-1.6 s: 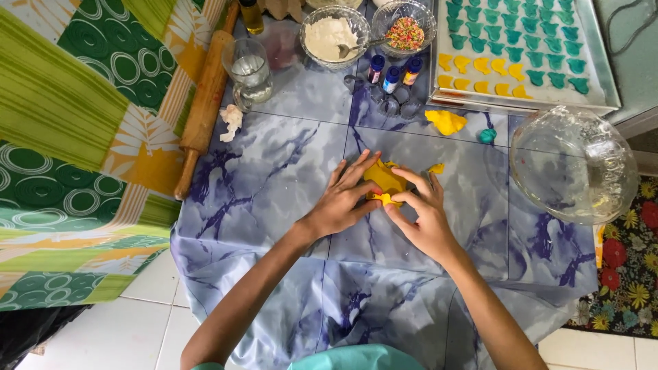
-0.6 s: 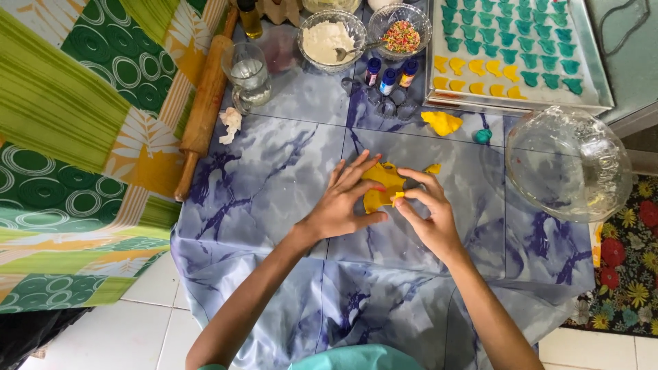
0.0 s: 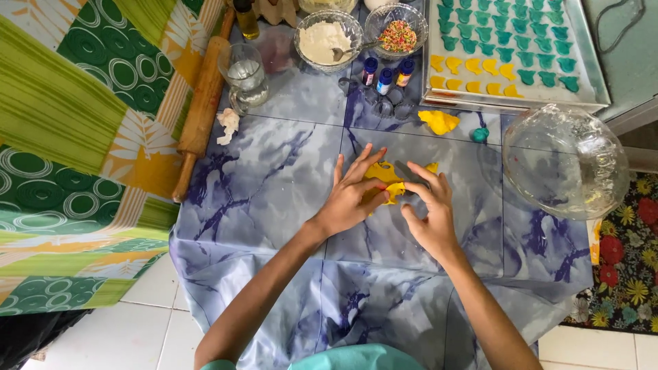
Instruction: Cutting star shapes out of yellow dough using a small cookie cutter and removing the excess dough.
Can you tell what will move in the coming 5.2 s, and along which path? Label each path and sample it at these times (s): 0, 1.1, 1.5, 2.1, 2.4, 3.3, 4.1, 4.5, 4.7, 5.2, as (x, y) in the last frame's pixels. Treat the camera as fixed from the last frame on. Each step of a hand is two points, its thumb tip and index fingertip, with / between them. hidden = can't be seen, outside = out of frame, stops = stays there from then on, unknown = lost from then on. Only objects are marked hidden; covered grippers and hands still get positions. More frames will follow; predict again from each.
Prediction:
small metal cookie cutter: (403, 189) (404, 190) (403, 190) (403, 190) (404, 191) (405, 191) (414, 190) stops
left hand: (391, 195)/(387, 191) (386, 189)/(384, 187) (386, 190)/(383, 188) (386, 192)/(383, 189) (391, 195)/(387, 190) (386, 191)/(380, 186) (393, 199)/(392, 188) (394, 200)/(396, 191) (398, 203)/(400, 197) (392, 199)/(394, 198)
right hand: (401, 203)/(402, 188) (388, 199)/(395, 196) (386, 197)/(393, 195) (388, 198)/(393, 194) (388, 197)/(393, 196) (390, 203)/(393, 201) (394, 196)/(395, 190) (405, 199)/(401, 197) (399, 201)/(397, 201) (399, 202)/(397, 199)

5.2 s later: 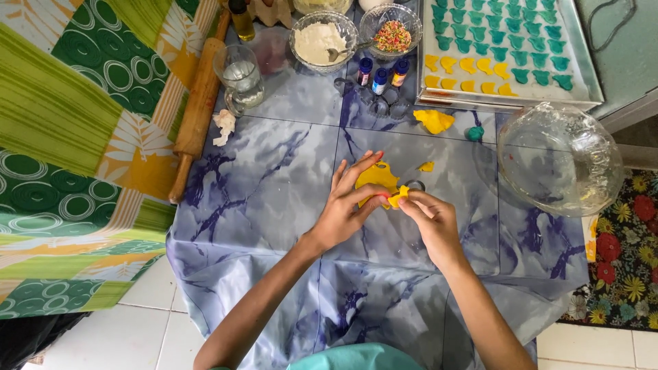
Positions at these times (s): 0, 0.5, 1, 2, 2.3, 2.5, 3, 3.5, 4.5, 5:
yellow dough cut-out: (398, 196) (401, 195) (408, 191) (400, 181) (406, 175) (409, 177) (413, 184) (416, 183) (457, 166) (549, 70)
left hand: (389, 198)/(390, 197) (377, 185)/(387, 184) (383, 184)/(395, 184) (404, 191)/(410, 180) (409, 186)/(412, 179) (409, 189)/(412, 176) (405, 189)/(410, 180) (406, 194)/(411, 184) (402, 180)/(410, 167) (325, 120)/(325, 109)
right hand: (396, 201)/(393, 198) (397, 200)/(393, 198) (401, 200)/(398, 197) (399, 211)/(397, 192) (394, 203)/(403, 180) (401, 198)/(408, 181) (409, 199)/(415, 187) (415, 194)/(424, 177) (449, 172)/(455, 166) (548, 77)/(547, 66)

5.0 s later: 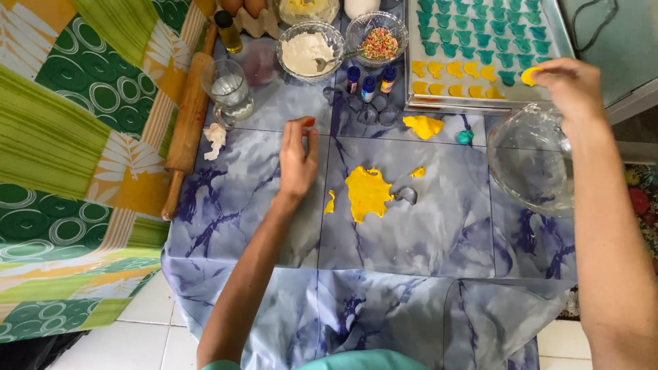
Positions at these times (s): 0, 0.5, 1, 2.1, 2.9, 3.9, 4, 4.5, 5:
small metal cookie cutter: (406, 194) (406, 194) (406, 194) (406, 194) (406, 194) (407, 192) (404, 195) (373, 200) (366, 202)
yellow dough cut-out: (531, 76) (515, 89) (515, 91) (508, 92) stops
left hand: (314, 131)/(314, 120) (321, 138)/(320, 123) (324, 139)/(321, 123) (324, 140)/(323, 125) (322, 145)/(321, 127) (387, 206)/(377, 163) (358, 164)/(357, 147) (332, 145)/(333, 132) (332, 145)/(332, 131)
right hand: (533, 78)/(532, 68) (527, 89)/(518, 83) (511, 88)/(517, 80) (544, 92)/(514, 85) (409, 205)/(406, 173) (410, 198)/(417, 182) (406, 201)/(411, 186) (374, 202)/(364, 187) (365, 206)/(353, 192)

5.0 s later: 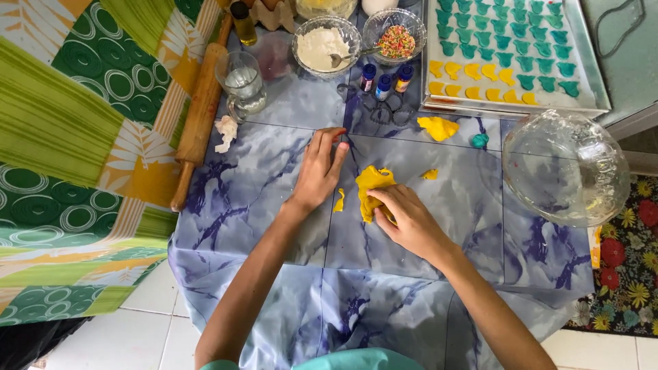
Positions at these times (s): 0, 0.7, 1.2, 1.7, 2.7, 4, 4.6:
left hand: (345, 144)/(346, 130) (345, 144)/(345, 130) (344, 144)/(346, 131) (344, 144)/(346, 132) (372, 194)/(365, 146) (372, 209)/(367, 148) (373, 210)/(364, 147)
right hand: (376, 208)/(365, 193) (374, 208)/(364, 192) (374, 208)/(363, 192) (374, 209)/(363, 194) (412, 200)/(390, 191) (400, 218)/(374, 211) (383, 228)/(371, 211)

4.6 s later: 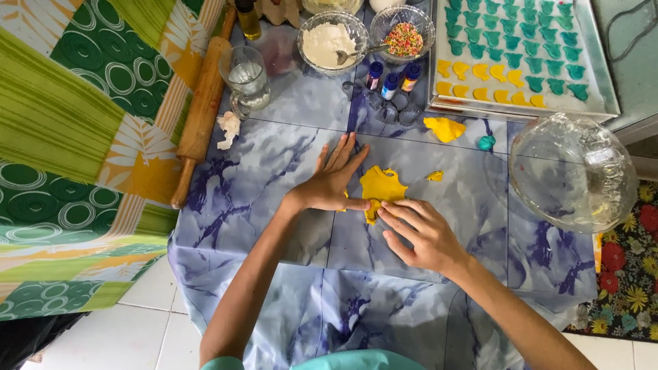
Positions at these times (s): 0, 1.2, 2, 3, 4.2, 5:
right hand: (387, 230)/(376, 212) (380, 238)/(373, 221) (378, 230)/(379, 196) (374, 230)/(372, 194) stops

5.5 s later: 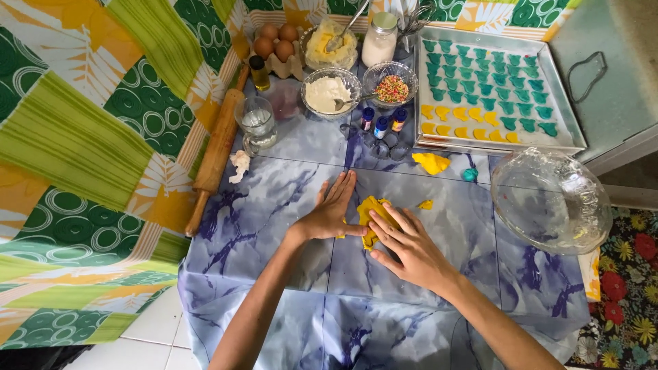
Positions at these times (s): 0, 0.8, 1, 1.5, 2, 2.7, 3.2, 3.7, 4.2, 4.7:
right hand: (369, 252)/(365, 221) (370, 251)/(366, 221) (372, 252)/(369, 221) (370, 251)/(366, 220) (373, 250)/(371, 225) (372, 249)/(371, 226) (375, 250)/(374, 236) stops

